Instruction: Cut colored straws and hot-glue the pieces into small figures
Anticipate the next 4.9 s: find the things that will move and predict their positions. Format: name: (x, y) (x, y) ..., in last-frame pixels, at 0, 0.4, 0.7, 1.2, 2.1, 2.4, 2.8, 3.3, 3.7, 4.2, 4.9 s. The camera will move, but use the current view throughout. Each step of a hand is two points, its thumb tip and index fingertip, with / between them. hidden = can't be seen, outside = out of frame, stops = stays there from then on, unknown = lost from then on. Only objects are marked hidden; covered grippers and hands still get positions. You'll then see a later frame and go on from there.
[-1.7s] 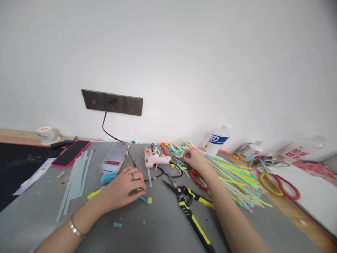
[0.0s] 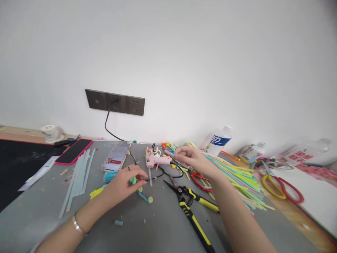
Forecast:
short light blue pipe cleaner: (171, 153) (150, 183) (146, 191) (143, 175) (143, 170) (143, 170) (146, 172) (147, 182) (146, 179) (143, 174) (145, 175)
left hand: (144, 180)/(147, 180) (149, 184)/(147, 189) (150, 187)/(144, 192) (144, 170)/(140, 177) (140, 165)/(138, 172) (141, 166)/(136, 173) (144, 171)/(143, 178) (150, 185)/(144, 189) (149, 179)/(142, 183) (143, 169)/(140, 173) (145, 170)/(142, 178)
right hand: (173, 155)/(173, 159) (155, 181)/(152, 184) (151, 184)/(149, 186) (150, 174)/(148, 181) (147, 172)/(141, 170) (147, 172)/(143, 171) (151, 168)/(148, 170) (147, 181)/(146, 181) (147, 175)/(145, 178) (146, 175)/(138, 172) (147, 175)/(140, 172)

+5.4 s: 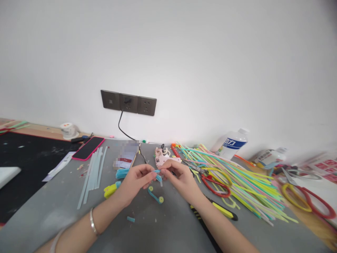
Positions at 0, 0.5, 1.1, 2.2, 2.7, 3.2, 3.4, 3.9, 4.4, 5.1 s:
short light blue pipe cleaner: (157, 173) (156, 174) (165, 179) (162, 184) (164, 188) (163, 188) (165, 191) (165, 191) (162, 184) (161, 180)
left hand: (158, 172)/(155, 177) (161, 177)/(158, 179) (163, 179)/(156, 188) (167, 184)/(159, 191) (169, 187)/(160, 196) (168, 188)/(161, 197) (168, 186)/(161, 194) (166, 185)/(160, 194) (160, 176)/(159, 186) (156, 174)/(156, 182)
right hand: (160, 169)/(159, 173) (163, 172)/(162, 179) (173, 179)/(171, 182) (166, 185)/(162, 186) (167, 188)/(164, 190) (166, 185)/(163, 189) (167, 184)/(161, 185) (166, 185)/(164, 189) (167, 184)/(158, 181) (165, 181)/(163, 186)

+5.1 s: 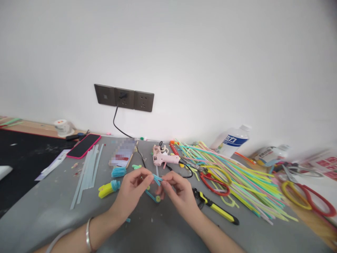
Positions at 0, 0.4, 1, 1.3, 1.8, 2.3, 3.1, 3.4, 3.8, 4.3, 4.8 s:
short light blue pipe cleaner: (157, 180) (156, 180) (158, 181) (159, 181) (159, 183) (161, 185) (158, 187) (159, 187) (159, 186) (157, 182) (158, 183)
left hand: (153, 174)/(152, 182) (152, 175)/(151, 182) (155, 177)/(154, 185) (159, 182)/(153, 190) (159, 183)/(154, 189) (159, 184)/(152, 190) (162, 189)/(152, 194) (162, 188)/(152, 193) (159, 185)/(153, 193) (156, 182)/(152, 188) (159, 181)/(155, 190)

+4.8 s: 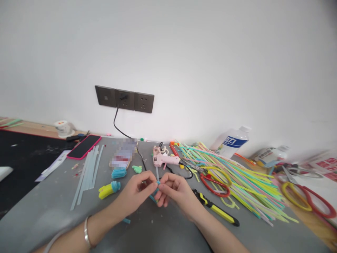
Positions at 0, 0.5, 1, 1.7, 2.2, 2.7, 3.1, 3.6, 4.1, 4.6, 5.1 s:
short light blue pipe cleaner: (158, 183) (159, 180) (160, 178) (159, 180) (159, 181) (158, 183) (157, 184) (157, 184) (159, 179) (158, 181) (150, 166)
left hand: (159, 182)/(155, 191) (158, 178)/(157, 180) (157, 183)/(159, 179) (155, 179)/(156, 180) (152, 177)/(154, 180) (150, 177)/(153, 181) (151, 177)/(153, 182) (152, 177)/(155, 179) (156, 183)/(157, 181) (154, 181)/(157, 183) (148, 167)/(146, 169)
right hand: (158, 183)/(160, 187) (161, 179)/(163, 182) (164, 177)/(166, 181) (161, 181)/(164, 185) (160, 183)/(164, 187) (156, 188)/(161, 193) (154, 191)/(159, 195) (157, 184)/(159, 186) (159, 183)/(160, 185) (160, 180)/(161, 181) (168, 164)/(164, 157)

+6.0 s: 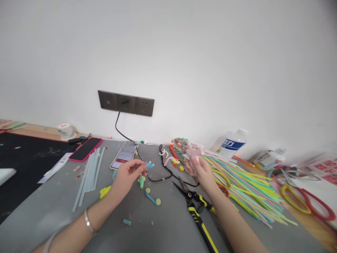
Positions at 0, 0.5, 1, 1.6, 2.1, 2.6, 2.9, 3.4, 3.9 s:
short light blue pipe cleaner: (150, 165) (152, 170) (152, 170) (153, 170) (152, 168) (150, 164) (142, 155) (151, 168) (157, 177)
pink hot glue gun: (193, 151) (185, 168) (182, 169) (182, 169) (186, 165) (184, 160) (162, 161) stops
left hand: (148, 165)/(146, 167) (148, 169)/(148, 173) (148, 170)/(148, 173) (148, 171)/(149, 174) (147, 169)/(148, 171) (145, 165)/(146, 167) (139, 159)/(137, 160) (150, 166)/(146, 170) (155, 175)/(152, 176)
right hand: (190, 156)/(191, 167) (187, 173)/(185, 188) (184, 175)/(178, 186) (182, 175)/(177, 183) (186, 171)/(189, 184) (182, 167)/(179, 165) (167, 166)/(165, 158) (175, 161)/(172, 158) (166, 184)/(166, 170)

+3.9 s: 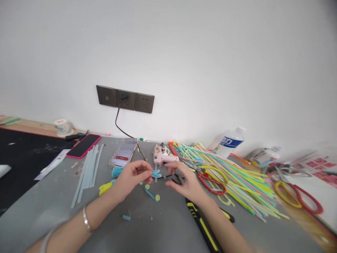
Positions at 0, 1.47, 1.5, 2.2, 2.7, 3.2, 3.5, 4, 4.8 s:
short light blue pipe cleaner: (156, 174) (154, 173) (153, 172) (156, 178) (158, 183) (158, 185) (158, 186) (158, 187) (158, 190)
black and yellow snips: (192, 205) (185, 187) (184, 185) (183, 184) (183, 186) (183, 187) (183, 187) stops
left hand: (155, 171)/(151, 173) (151, 170)/(149, 171) (151, 170)/(148, 170) (154, 174)/(151, 176) (156, 179)/(153, 179) (157, 181)/(154, 181) (157, 181)/(154, 181) (157, 181)/(154, 182) (158, 185)/(155, 185)
right hand: (165, 180)/(165, 167) (194, 195)/(188, 177) (192, 191)/(185, 174) (190, 188)/(181, 172) (189, 188)/(182, 173) (191, 189)/(182, 174) (191, 188)/(182, 174) (190, 189)/(181, 175) (188, 189)/(181, 177)

